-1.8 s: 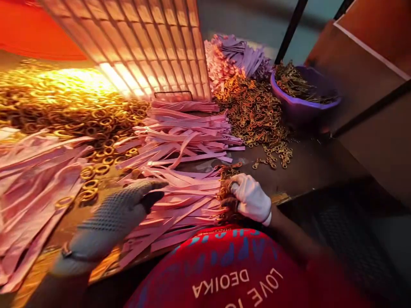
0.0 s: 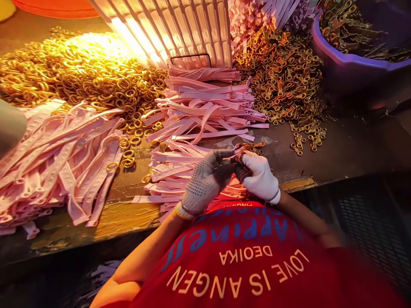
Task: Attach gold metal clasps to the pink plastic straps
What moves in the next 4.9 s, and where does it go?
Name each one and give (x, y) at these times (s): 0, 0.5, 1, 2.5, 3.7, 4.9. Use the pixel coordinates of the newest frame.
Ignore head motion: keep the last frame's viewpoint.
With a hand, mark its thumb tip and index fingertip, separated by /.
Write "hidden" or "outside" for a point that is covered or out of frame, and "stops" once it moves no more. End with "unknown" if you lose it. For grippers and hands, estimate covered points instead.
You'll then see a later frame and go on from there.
gold ring: (236, 157) (259, 142) (257, 148) (233, 163) hidden hidden
gold metal clasp: (242, 155) (266, 146) (265, 148) (239, 160) hidden hidden
pink plastic strap: hidden (217, 125) (220, 126) (199, 159) (205, 156) (205, 156)
left hand: (235, 164)/(233, 156) (240, 137)/(241, 135) (243, 135)/(243, 140) (229, 168)/(223, 180) (195, 146)/(219, 147) (226, 176)/(228, 176)
right hand: (237, 169)/(238, 172) (258, 150)/(254, 148) (262, 157)/(255, 145) (232, 175)/(229, 169) (299, 140)/(303, 137) unknown

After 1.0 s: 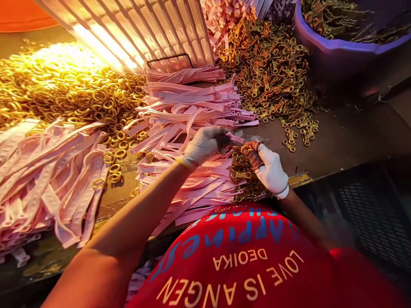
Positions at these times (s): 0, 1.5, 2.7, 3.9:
gold ring: (246, 149) (222, 167) hidden hidden
gold metal clasp: (254, 149) (228, 164) hidden hidden
pink plastic strap: (209, 128) (188, 166) (195, 161) (195, 161)
left hand: (230, 137)/(231, 141) (216, 175)/(210, 188) (180, 154)/(205, 153) (216, 182)/(218, 181)
right hand: (252, 158)/(244, 146) (222, 180)/(219, 175) (292, 135)/(296, 132) unknown

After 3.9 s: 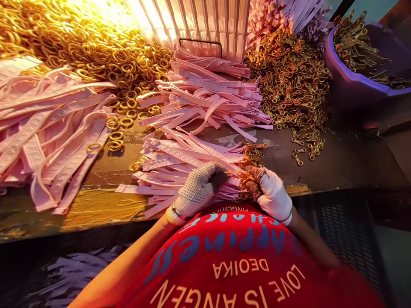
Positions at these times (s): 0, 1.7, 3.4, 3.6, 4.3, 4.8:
gold ring: hidden (272, 147) (246, 153) (247, 153) (239, 160) (237, 163)
gold metal clasp: hidden (279, 149) (252, 153) (253, 152) (245, 156) (244, 161)
pink plastic strap: hidden (225, 120) (197, 151) stops
left hand: (226, 174)/(226, 174) (251, 139)/(255, 138) (240, 155)/(239, 157) (239, 161)/(238, 162) (234, 164)/(227, 173) (231, 174)/(234, 177)

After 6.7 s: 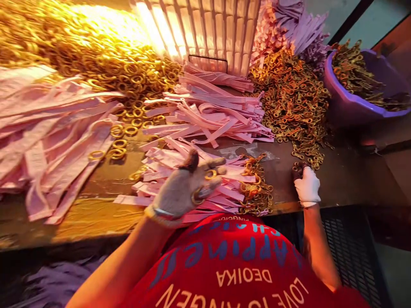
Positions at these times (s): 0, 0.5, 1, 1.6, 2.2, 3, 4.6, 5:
gold ring: (211, 175) (250, 168) (237, 173) (251, 159) (239, 160) (235, 178) hidden hidden
gold metal clasp: (299, 167) (261, 167) (245, 165) (259, 159) (248, 159) (242, 171) hidden hidden
pink plastic strap: hidden hidden hidden (215, 105) (209, 135) (207, 156) hidden hidden
gold metal clasp: hidden hidden hidden hidden hidden hidden (276, 159) (236, 176)
left hand: (203, 150)/(222, 160) (233, 180)/(231, 160) (236, 176)/(230, 155) (238, 123)/(248, 116) (235, 158)/(227, 172) (233, 184)/(225, 191) (227, 165)/(234, 152) (231, 184)/(240, 178)
right hand: (296, 169)/(299, 166) (259, 176)/(254, 165) (238, 183)/(232, 166) (255, 171)/(250, 170) (244, 176)/(238, 168) (242, 184)/(239, 178) (275, 165)/(270, 156) (229, 194)/(210, 182)

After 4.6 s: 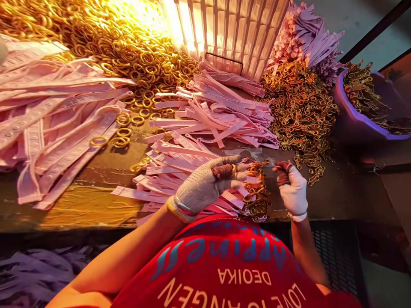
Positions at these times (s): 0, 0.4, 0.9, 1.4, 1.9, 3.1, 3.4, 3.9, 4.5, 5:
gold ring: (233, 174) (235, 183) (258, 175) (236, 180) (248, 172) (249, 177) (250, 186) (239, 186) (246, 183) hidden
gold metal clasp: (281, 169) (246, 183) (266, 175) (242, 180) (256, 171) (260, 178) (259, 190) (244, 184) (252, 178) (244, 188)
pink plastic strap: hidden hidden hidden hidden (213, 134) (204, 161) (211, 170) (206, 167) (209, 174) (209, 167)
left hand: (235, 169)/(243, 157) (240, 190)/(247, 184) (231, 192)/(237, 183) (237, 183)/(235, 167) (237, 146)/(241, 147) (218, 190)/(227, 173) (243, 188)/(245, 178) (239, 191)/(228, 197) (244, 196)/(233, 207) (220, 196)/(223, 197)
right hand: (279, 174)/(276, 165) (235, 200)/(219, 185) (248, 183)/(248, 169) (236, 192)/(235, 185) (247, 182)/(244, 176) (247, 188)/(237, 180) (243, 205)/(240, 189) (248, 200)/(242, 192) (253, 202)/(245, 187) (246, 202)/(243, 193)

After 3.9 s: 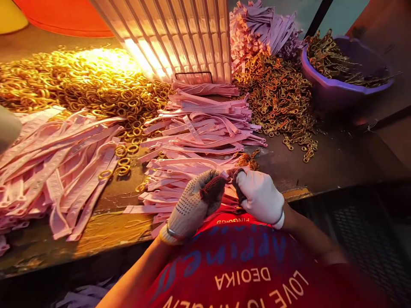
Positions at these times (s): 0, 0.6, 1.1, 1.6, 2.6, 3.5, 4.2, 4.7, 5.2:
gold ring: (229, 177) (237, 173) hidden hidden hidden hidden hidden hidden hidden
gold metal clasp: (236, 175) (241, 167) (238, 179) hidden hidden hidden hidden hidden hidden
gold ring: hidden hidden hidden hidden (219, 180) (223, 179) (217, 175) (216, 165) (211, 175)
gold metal clasp: hidden hidden hidden (289, 141) (232, 171) (231, 174) (224, 174) (227, 162) (217, 172)
pink plastic strap: hidden hidden hidden hidden hidden hidden hidden (188, 129) (198, 135)
left hand: (226, 180)/(220, 188) (232, 183)/(227, 197) (212, 190)/(216, 190) unknown
right hand: (242, 188)/(236, 182) (248, 188)/(237, 178) (243, 191)/(238, 184) (289, 147)/(291, 144) (220, 186)/(217, 173) (227, 192)/(220, 185) (222, 186)/(223, 180) (219, 171)/(220, 172) (220, 177)/(220, 177)

